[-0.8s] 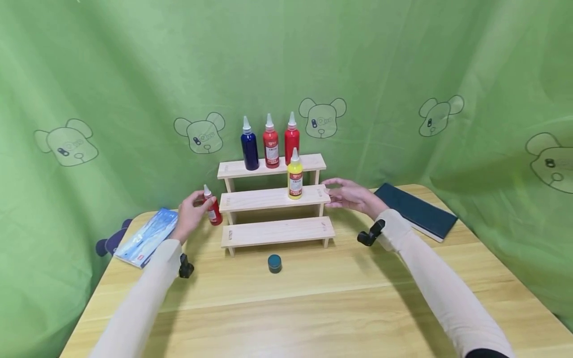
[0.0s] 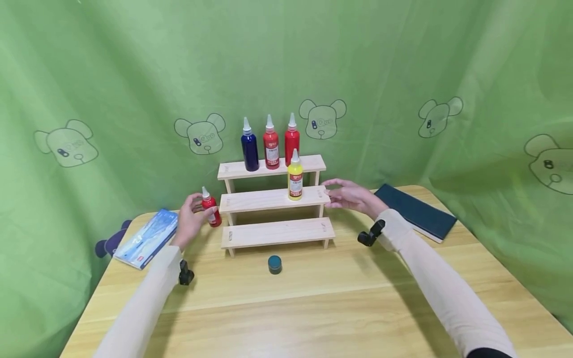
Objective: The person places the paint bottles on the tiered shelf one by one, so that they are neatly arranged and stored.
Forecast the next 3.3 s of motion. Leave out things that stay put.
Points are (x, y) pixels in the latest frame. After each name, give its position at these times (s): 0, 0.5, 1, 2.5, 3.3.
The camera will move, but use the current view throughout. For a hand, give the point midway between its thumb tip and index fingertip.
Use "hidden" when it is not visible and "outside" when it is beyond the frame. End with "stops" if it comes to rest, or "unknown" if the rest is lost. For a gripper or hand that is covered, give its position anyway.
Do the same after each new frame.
red paint bottle with white nozzle: (211, 209) (207, 202) (197, 180) (255, 182) (273, 181)
left hand: (226, 202) (221, 193) (209, 170) (269, 171) (290, 174)

